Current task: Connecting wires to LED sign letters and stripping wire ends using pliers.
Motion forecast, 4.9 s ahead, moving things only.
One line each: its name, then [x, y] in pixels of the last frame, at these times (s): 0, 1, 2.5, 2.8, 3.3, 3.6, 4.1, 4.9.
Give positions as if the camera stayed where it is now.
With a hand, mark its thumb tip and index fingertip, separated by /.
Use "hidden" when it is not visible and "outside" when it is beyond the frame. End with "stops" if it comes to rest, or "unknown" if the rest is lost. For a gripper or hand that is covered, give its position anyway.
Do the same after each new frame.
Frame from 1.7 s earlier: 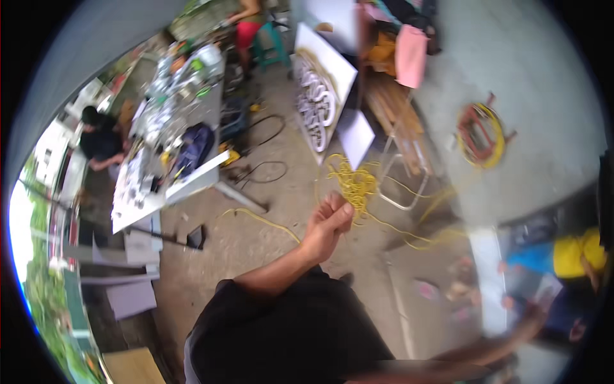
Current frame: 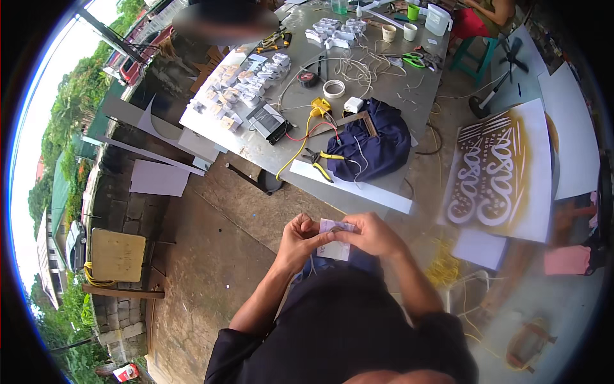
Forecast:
folded purple banknote with coin: [335, 240] [292, 114] [296, 102] [298, 103] [298, 95] stops
short white wire: hidden hidden [236, 106] [240, 145] [229, 158] [230, 144] [241, 114] [248, 123]
left hand: [332, 232]/[307, 228] [289, 111]/[274, 111] [255, 108]/[243, 113] [244, 131]/[233, 137] [231, 142]/[222, 150] [232, 125]/[237, 134] [240, 114]/[242, 125] [246, 129]/[245, 126]
right hand: [337, 236]/[338, 236] [294, 110]/[294, 109] [296, 99]/[299, 94] [301, 100]/[303, 97] [302, 89]/[307, 88] [273, 96]/[278, 94] [243, 115]/[241, 103] [261, 117]/[260, 114]

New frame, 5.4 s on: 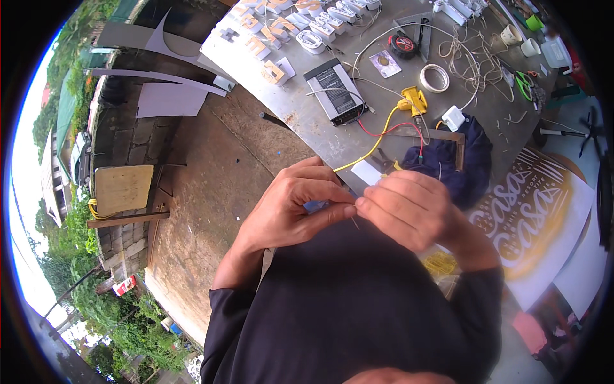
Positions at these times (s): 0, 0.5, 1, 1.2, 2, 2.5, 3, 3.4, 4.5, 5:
short white wire: [354, 213] [271, 164] [297, 173] [307, 177] [348, 191] [340, 217] [268, 170] [285, 166] [335, 153] [379, 183]
left hand: [351, 212]/[350, 203] [340, 190]/[344, 180] [350, 211]/[345, 204] [344, 198]/[346, 193] [340, 200]/[342, 193] [340, 209]/[333, 207] [340, 199]/[344, 196] [345, 215]/[339, 211] [336, 154]/[346, 151] [380, 135]/[382, 133]
right hand: [370, 205]/[368, 200] [365, 176]/[365, 187] [367, 201]/[363, 196] [362, 198]/[363, 186] [356, 199]/[359, 198] [374, 203]/[357, 199] [361, 202]/[362, 194] [369, 213]/[360, 208] [390, 172]/[392, 155] [398, 185]/[389, 188]

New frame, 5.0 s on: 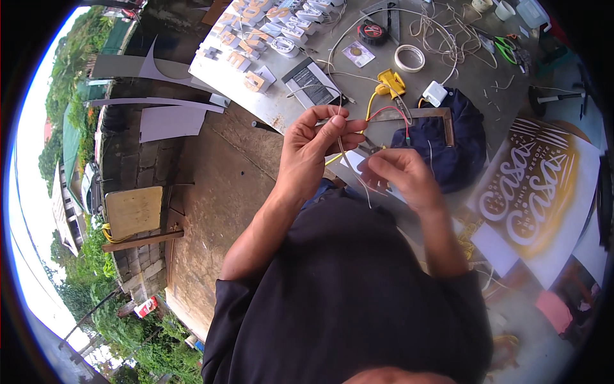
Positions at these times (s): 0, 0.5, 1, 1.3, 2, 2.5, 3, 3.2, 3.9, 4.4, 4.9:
short white wire: [347, 161] [344, 164] [333, 161] [318, 156] [289, 112] [289, 105] [311, 82] [310, 69] [271, 51] [268, 54] [254, 54]
left hand: [338, 114]/[343, 113] [337, 124]/[341, 122] [321, 129]/[329, 126] [307, 122]/[315, 121] [286, 78]/[294, 80] [289, 75]/[295, 76] [286, 90]/[289, 89] [290, 100]/[286, 101] [291, 103]/[285, 107] stops
right hand: [370, 162]/[364, 167] [356, 188]/[352, 185] [342, 184]/[342, 180] [327, 175]/[328, 171] [292, 135]/[293, 128] [293, 116]/[294, 117] [307, 94]/[307, 97] [307, 75]/[307, 78] [269, 57]/[269, 61] [267, 58]/[267, 62] [252, 62]/[252, 65]

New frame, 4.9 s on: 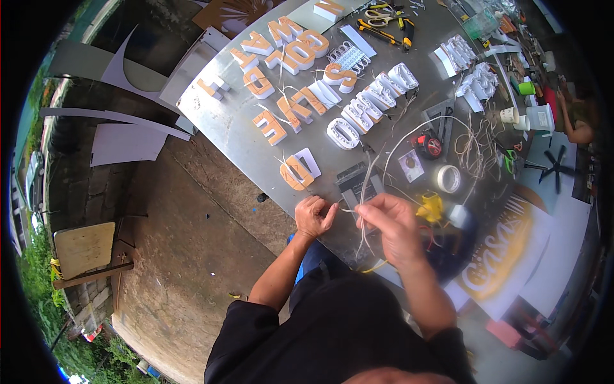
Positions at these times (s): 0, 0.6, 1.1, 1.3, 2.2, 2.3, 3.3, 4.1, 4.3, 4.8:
short white wire: [365, 192] [382, 205] [382, 216] [378, 216] [355, 104] [351, 98] [349, 79] [300, 58] stops
right hand: [363, 208]/[359, 210] [379, 216]/[375, 217] [378, 230]/[376, 231] [376, 228]/[374, 229] [352, 97]/[354, 101] [347, 90]/[351, 94] [347, 75]/[351, 80] [306, 57]/[309, 59] [307, 60]/[310, 63] [304, 63]/[310, 62]

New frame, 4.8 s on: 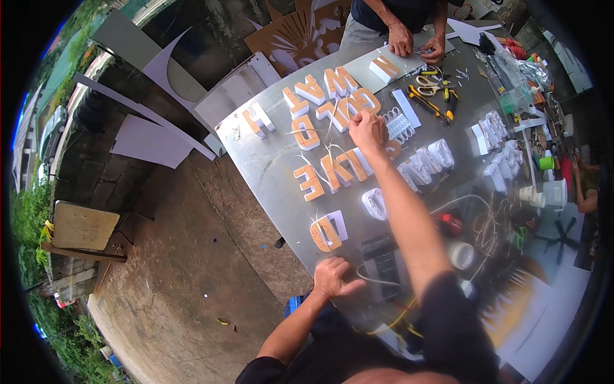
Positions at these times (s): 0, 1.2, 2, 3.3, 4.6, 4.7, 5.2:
short white wire: hidden [478, 369] [411, 326] [431, 373] outside outside outside
left hand: [364, 281]/[343, 273] [338, 254]/[334, 256] outside outside outside outside outside
right hand: [352, 121]/[358, 121] outside [422, 337]/[425, 337] outside outside outside outside

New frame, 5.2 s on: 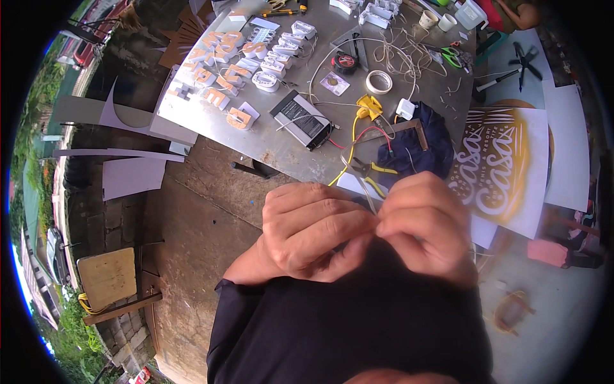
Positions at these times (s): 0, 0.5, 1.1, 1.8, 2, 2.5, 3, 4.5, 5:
short white wire: [369, 200] [365, 200] [371, 203] [365, 196] [362, 192] hidden hidden [353, 175] [354, 177]
left hand: [361, 222]/[369, 215] [345, 241]/[349, 233] [349, 235]/[349, 231] [347, 228]/[350, 219] [347, 225]/[348, 215] [341, 220]/[345, 211] [343, 208]/[346, 205] [348, 185]/[348, 180] [351, 185]/[350, 185]
right hand: [376, 228]/[382, 221] [365, 245]/[358, 242] [361, 238]/[359, 231] [361, 225]/[354, 222] [358, 222]/[353, 218] [352, 220]/[352, 213] [351, 208]/[350, 200] [366, 184]/[366, 177] [365, 184]/[364, 180]

